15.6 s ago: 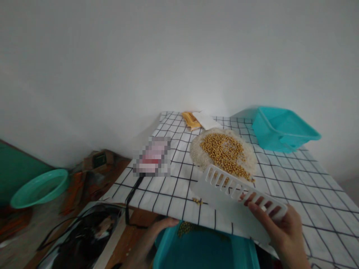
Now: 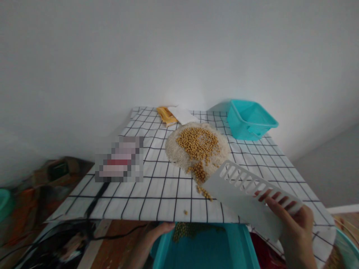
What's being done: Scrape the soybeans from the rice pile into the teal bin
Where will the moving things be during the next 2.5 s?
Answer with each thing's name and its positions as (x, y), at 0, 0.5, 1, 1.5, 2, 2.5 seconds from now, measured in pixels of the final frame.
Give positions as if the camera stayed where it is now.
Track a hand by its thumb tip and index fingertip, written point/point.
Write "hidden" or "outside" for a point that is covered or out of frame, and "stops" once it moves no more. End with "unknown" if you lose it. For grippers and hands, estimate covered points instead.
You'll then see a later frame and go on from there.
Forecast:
white slotted plastic scraper: (251, 199) (248, 202) (245, 206) (247, 209) (244, 206) (240, 206)
left hand: (160, 258)/(166, 229) (156, 255)/(168, 230) (159, 256)/(169, 229) (158, 254)/(166, 231) (158, 241)/(166, 230) (162, 253)/(166, 229)
right hand: (265, 197)/(264, 201) (260, 205)/(262, 207) (258, 207)/(262, 210) (259, 209)/(263, 211) (257, 206)/(261, 211) (253, 206)/(255, 210)

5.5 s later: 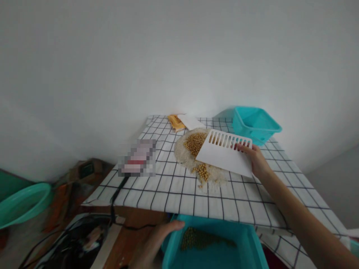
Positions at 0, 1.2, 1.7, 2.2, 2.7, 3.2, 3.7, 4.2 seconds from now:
white slotted plastic scraper: (225, 152) (224, 156) (210, 157) (214, 164) (217, 177) (233, 191) (253, 185) (239, 182)
teal bin containing soybeans: (214, 245) (203, 245) (206, 248) (205, 242) (205, 247) stops
left hand: (173, 256)/(177, 230) (161, 241)/(166, 220) (165, 243)/(169, 223) (161, 252)/(166, 221) (163, 245)/(168, 222) (164, 223)/(168, 218) (162, 242)/(166, 222) (161, 249)/(166, 224)
right hand: (236, 143)/(233, 145) (234, 148)/(234, 152) (216, 150)/(218, 151) (221, 157)/(222, 160) (226, 171)/(224, 174) (245, 185)/(244, 187) (267, 182)/(268, 186) (251, 179)/(250, 182)

